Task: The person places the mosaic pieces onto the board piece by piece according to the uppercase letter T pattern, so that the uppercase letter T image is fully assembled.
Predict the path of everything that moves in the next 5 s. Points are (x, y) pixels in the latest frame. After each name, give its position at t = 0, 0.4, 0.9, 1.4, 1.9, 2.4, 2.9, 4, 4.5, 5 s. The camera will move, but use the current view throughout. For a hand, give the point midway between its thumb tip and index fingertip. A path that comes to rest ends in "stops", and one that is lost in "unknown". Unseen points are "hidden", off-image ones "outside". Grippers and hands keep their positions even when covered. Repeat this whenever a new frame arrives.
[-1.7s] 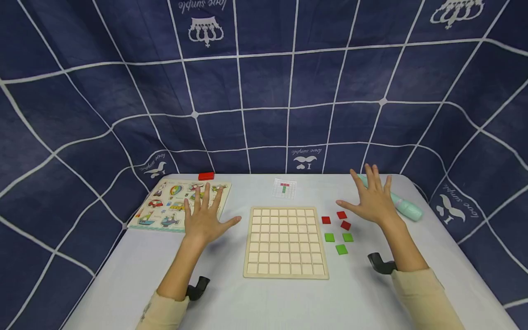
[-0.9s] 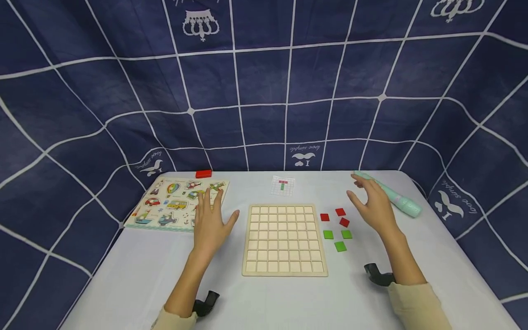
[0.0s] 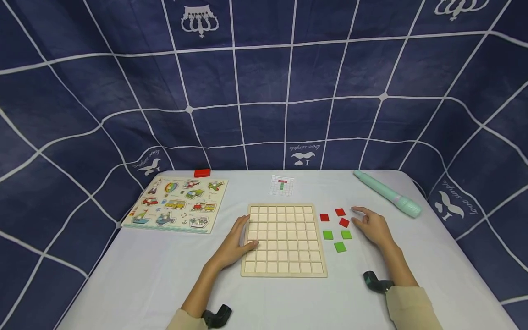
red square mosaic tile: (340, 212) (340, 212) (342, 211) (325, 220) (294, 220) stops
right hand: (352, 215) (344, 214) (344, 214) (326, 223) (294, 223) (291, 220) (291, 220) (326, 219) stops

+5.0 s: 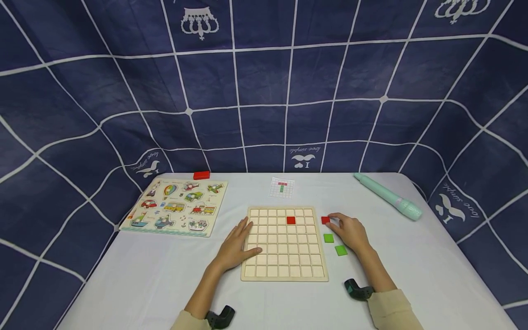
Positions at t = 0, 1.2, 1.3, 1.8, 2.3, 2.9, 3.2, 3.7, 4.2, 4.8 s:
red square mosaic tile: (325, 220) (283, 221) stops
right hand: (327, 223) (283, 223) (282, 222) (281, 222) (281, 222) (308, 220) (342, 225) (347, 227) stops

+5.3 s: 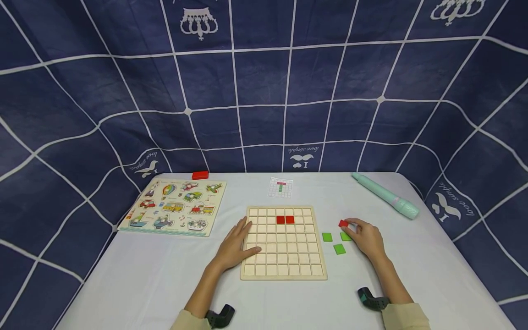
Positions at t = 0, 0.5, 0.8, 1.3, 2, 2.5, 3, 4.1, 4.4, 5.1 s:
red square mosaic tile: (343, 224) (338, 222) (315, 226) (274, 228) (271, 219) stops
right hand: (345, 227) (337, 226) (313, 230) (271, 231) (268, 221) (272, 224) (309, 231) (326, 241) (327, 242) (316, 239)

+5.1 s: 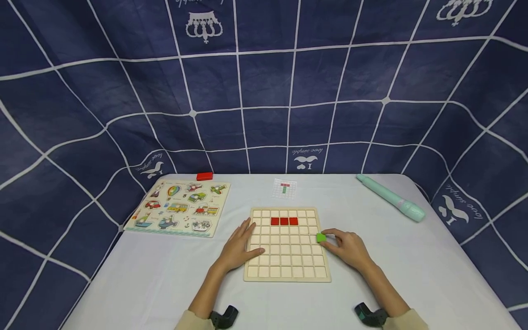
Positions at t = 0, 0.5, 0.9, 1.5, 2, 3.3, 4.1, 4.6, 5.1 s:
green square mosaic tile: (321, 238) (291, 234) (287, 230) stops
right hand: (320, 241) (289, 237) (282, 233) (281, 233) (281, 232) (347, 241) stops

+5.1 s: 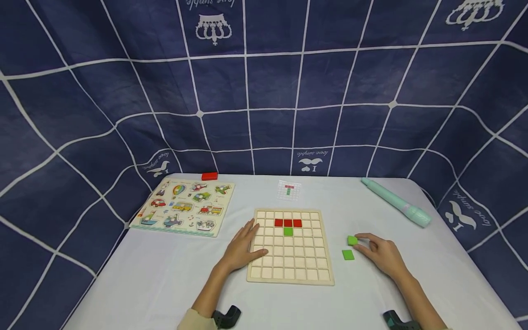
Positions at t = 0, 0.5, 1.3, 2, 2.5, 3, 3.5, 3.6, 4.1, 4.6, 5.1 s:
green square mosaic tile: (352, 240) (319, 240) (289, 240) stops
right hand: (355, 245) (320, 244) (289, 244) (287, 243) (288, 243) (297, 248) (337, 256) (343, 256) (350, 257) stops

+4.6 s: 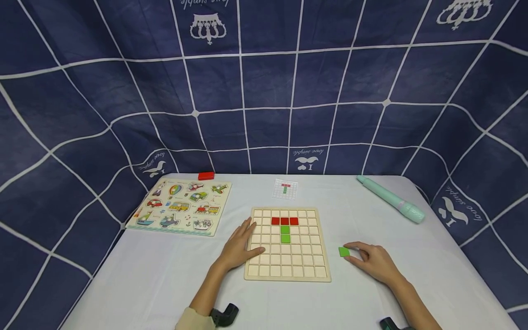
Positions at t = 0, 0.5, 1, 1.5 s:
green square mosaic tile: (344, 251) (343, 250) (315, 245) (287, 247)
right hand: (345, 256) (344, 255) (315, 250) (286, 251)

